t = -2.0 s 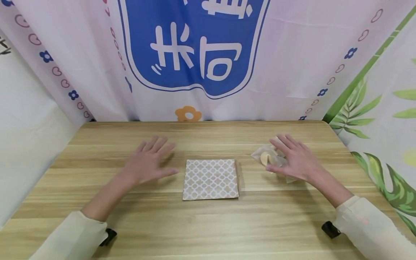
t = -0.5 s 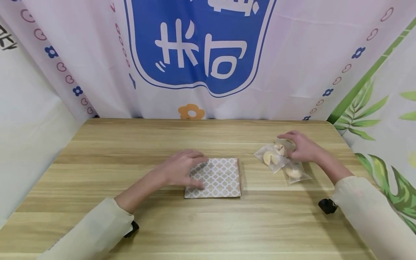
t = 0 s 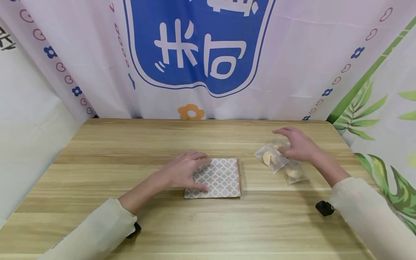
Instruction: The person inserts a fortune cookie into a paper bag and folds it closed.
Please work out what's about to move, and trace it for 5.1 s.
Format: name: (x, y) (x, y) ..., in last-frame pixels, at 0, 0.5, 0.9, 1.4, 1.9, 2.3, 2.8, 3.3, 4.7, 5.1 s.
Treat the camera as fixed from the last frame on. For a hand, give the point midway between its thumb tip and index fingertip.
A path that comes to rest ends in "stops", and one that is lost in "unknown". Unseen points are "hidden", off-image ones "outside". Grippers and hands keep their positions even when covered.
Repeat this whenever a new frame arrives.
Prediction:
right hand: (270, 140) (247, 153) (235, 166) (232, 175) (232, 177) (229, 177) (228, 177) (228, 173) (230, 168) (232, 172)

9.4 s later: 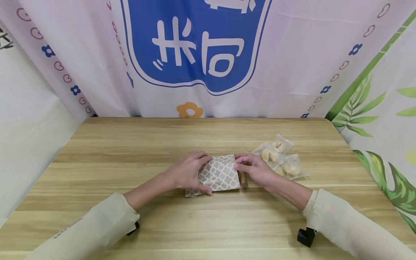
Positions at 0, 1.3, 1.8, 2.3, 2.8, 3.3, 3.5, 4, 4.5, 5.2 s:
right hand: (228, 167) (228, 172) (228, 171) (228, 170) (227, 172) (228, 173) (228, 173) (227, 171) (227, 169) (244, 153)

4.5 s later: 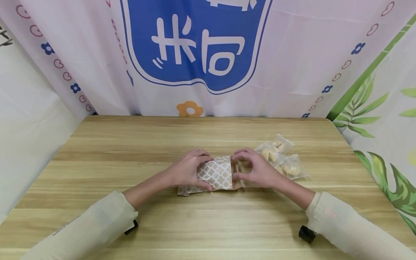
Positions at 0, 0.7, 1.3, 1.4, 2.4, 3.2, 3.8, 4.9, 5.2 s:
wrapped fortune cookie: (269, 155) (269, 155) (269, 155) (269, 155) (264, 158) (264, 159) (264, 159) (262, 157) (260, 156)
right hand: (227, 168) (244, 153) (257, 151) (258, 152) (260, 153) (262, 156) (262, 155) (261, 153) (259, 154)

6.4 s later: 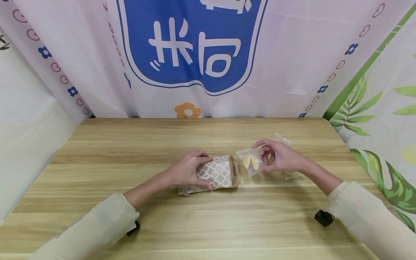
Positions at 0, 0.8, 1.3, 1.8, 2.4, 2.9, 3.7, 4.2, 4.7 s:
wrapped fortune cookie: (251, 162) (249, 166) (248, 168) (245, 168) (242, 167) (238, 169) (234, 170) hidden hidden
right hand: (251, 160) (248, 164) (248, 165) (245, 166) (240, 165) (235, 167) (231, 168) (230, 170) (227, 170)

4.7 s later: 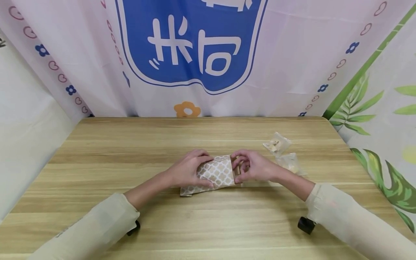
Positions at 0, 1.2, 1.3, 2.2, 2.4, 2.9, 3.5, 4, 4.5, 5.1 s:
right hand: (227, 169) (226, 170) (227, 169) (245, 157) (249, 154) (255, 151) (262, 146) (266, 143) (269, 141) (274, 142)

